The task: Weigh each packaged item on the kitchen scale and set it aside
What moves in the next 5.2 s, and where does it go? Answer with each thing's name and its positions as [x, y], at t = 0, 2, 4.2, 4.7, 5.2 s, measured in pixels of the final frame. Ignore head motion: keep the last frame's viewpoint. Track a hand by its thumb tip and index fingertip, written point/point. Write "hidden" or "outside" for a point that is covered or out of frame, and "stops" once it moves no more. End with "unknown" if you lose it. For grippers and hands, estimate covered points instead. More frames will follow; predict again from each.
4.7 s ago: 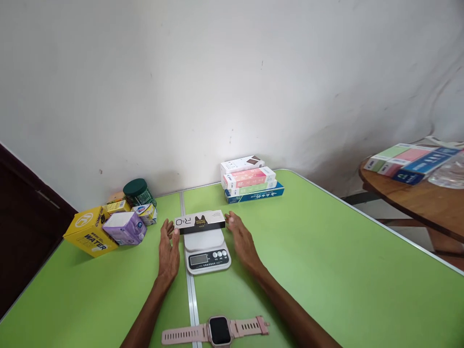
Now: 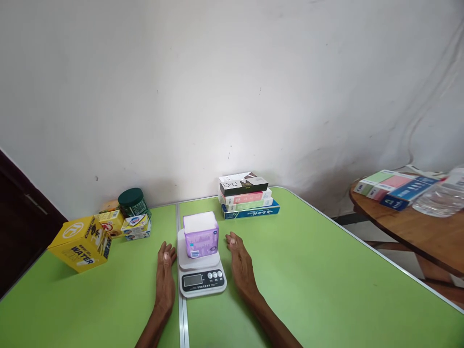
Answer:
purple soft pack: [201, 235] [275, 212] [271, 212] stops
yellow WATER box: [80, 244] [80, 244] [95, 280] [171, 234] [195, 227]
right hand: [232, 241]/[227, 232] [282, 222]/[284, 209] unknown

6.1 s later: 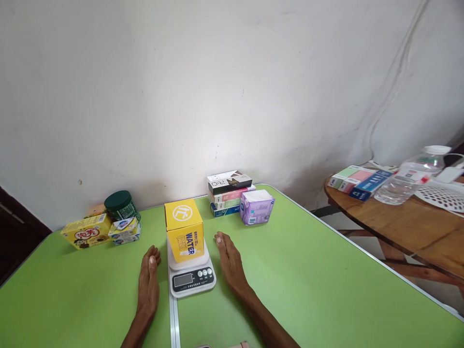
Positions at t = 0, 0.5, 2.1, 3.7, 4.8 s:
yellow WATER box: [185, 229] [182, 228] [237, 211] stops
white and yellow soap pack: [125, 230] [125, 230] [125, 230] [152, 234] [187, 239]
left hand: [151, 255]/[154, 247] [175, 245]/[168, 228] [186, 241]/[172, 220] [135, 246]/[138, 233] [152, 251]/[154, 243]
right hand: [219, 237]/[213, 235] [196, 242]/[198, 221] [196, 273]/[196, 254] [159, 240]/[167, 225] [212, 238]/[209, 230]

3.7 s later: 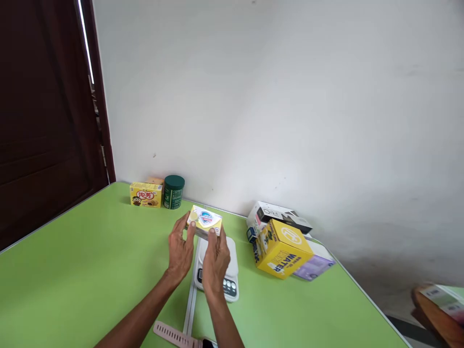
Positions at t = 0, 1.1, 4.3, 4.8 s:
white and yellow soap pack: [204, 221] [312, 280] stops
left hand: [193, 223]/[192, 214] [192, 234]/[190, 229] [151, 225]/[140, 214] [139, 205]/[131, 192]
right hand: [213, 230]/[216, 221] [251, 256]/[243, 248] [239, 286]/[241, 269] [150, 210]/[163, 202]

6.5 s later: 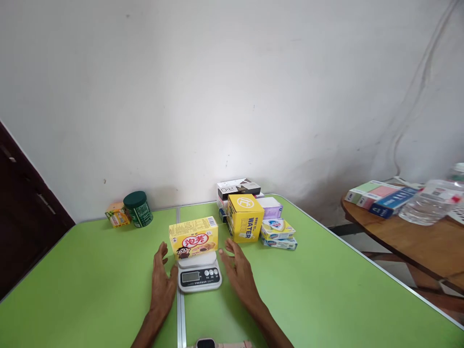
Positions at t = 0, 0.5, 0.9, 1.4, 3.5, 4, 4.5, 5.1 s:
yellow snack box with red logo: [194, 238] [194, 238] [194, 238] [214, 231] hidden hidden [303, 247] [303, 247]
dark green jar: [138, 209] [138, 209] [138, 209] [138, 209] [138, 209] [137, 214] [121, 251] [189, 234]
left hand: [175, 262]/[164, 244] [168, 261]/[160, 250] [168, 258]/[158, 241] [202, 254]/[189, 230] [136, 223]/[132, 219] [145, 220]/[130, 220] [138, 259]/[121, 253] [203, 248]/[186, 236]
right hand: [221, 251]/[223, 239] [227, 252]/[226, 249] [223, 251]/[221, 239] [238, 249]/[240, 232] [152, 210]/[152, 211] unknown

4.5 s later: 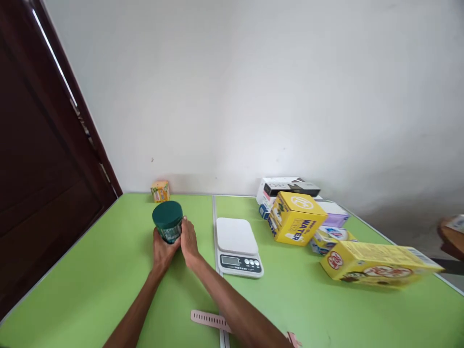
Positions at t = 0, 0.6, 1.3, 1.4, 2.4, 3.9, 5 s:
dark green jar: [169, 221] [237, 220] [235, 221] [235, 221] [246, 218] [320, 243] [320, 243]
small orange pack: [160, 190] [160, 190] [160, 190] [160, 190] [160, 190] [160, 190] [167, 219]
left hand: [182, 232]/[165, 223] [250, 236]/[231, 222] [206, 223]/[204, 221] [208, 224]/[206, 223] [260, 230]/[239, 207] [171, 205]/[150, 198] [163, 228]/[161, 227]
right hand: [186, 216]/[177, 217] [262, 223]/[247, 224] [281, 234]/[266, 237] [277, 234]/[264, 239] [263, 244]/[271, 222] [176, 212]/[180, 206] [169, 229]/[175, 213]

